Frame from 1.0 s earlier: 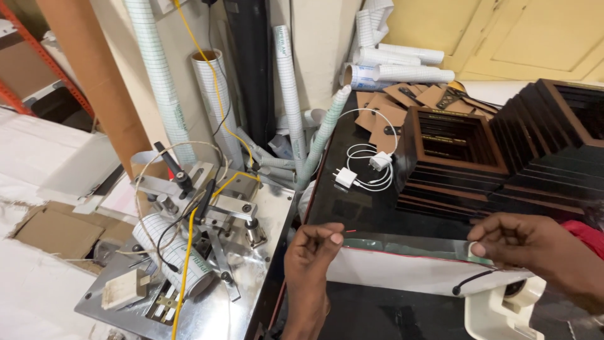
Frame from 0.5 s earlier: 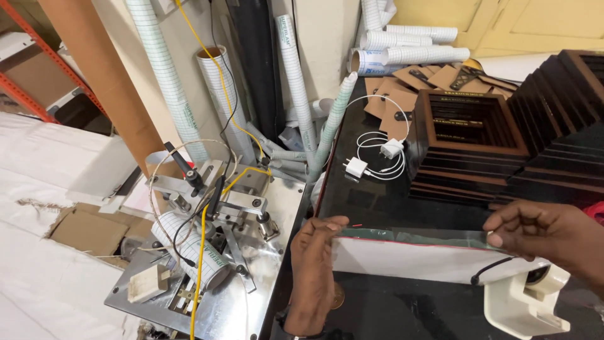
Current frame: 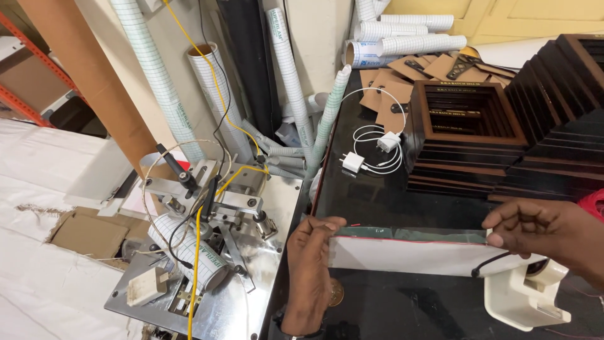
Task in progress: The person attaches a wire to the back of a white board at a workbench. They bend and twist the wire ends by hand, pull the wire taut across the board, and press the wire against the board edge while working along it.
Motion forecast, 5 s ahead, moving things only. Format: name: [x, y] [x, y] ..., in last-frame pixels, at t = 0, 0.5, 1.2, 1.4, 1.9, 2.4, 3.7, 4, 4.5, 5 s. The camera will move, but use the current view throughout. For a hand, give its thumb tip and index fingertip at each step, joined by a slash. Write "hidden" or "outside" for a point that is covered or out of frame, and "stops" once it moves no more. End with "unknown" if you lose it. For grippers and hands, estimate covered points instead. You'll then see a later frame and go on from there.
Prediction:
left hand: [329, 226]/[332, 232] [333, 228]/[333, 233] [335, 227]/[335, 233] [336, 229]/[333, 234] [337, 231]/[335, 225] [335, 229]/[331, 225] [333, 226]/[332, 221] [335, 226]/[338, 221] [333, 221]/[346, 228] [335, 219]/[342, 226]
right hand: [497, 236]/[494, 226] [494, 240]/[493, 230] [485, 240]/[486, 229] [498, 244]/[499, 224] [407, 221]/[399, 217] [357, 214]/[359, 223] [390, 237]/[388, 223] [385, 253]/[381, 232] [388, 256]/[382, 236] [390, 259]/[375, 236]

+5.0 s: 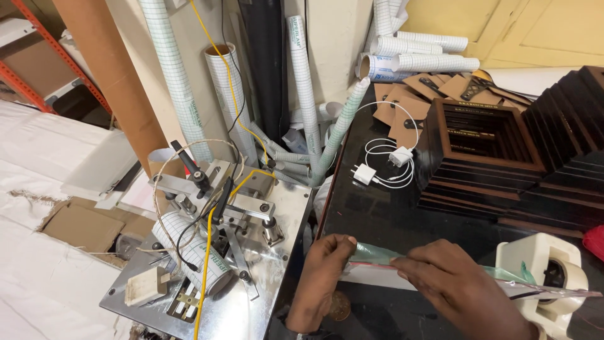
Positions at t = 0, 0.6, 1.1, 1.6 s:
white board with green and red edge: [451, 281] [461, 280] [468, 295] [453, 293]
strip of clear adhesive tape: [444, 264] [451, 258] [468, 272] [447, 268]
left hand: [352, 238]/[358, 245] [399, 263]/[393, 254] [402, 272]/[399, 262] [507, 284]/[495, 278]
right hand: [411, 287]/[397, 262] [413, 276]/[405, 259] [518, 296]/[519, 260] [515, 288]/[510, 274]

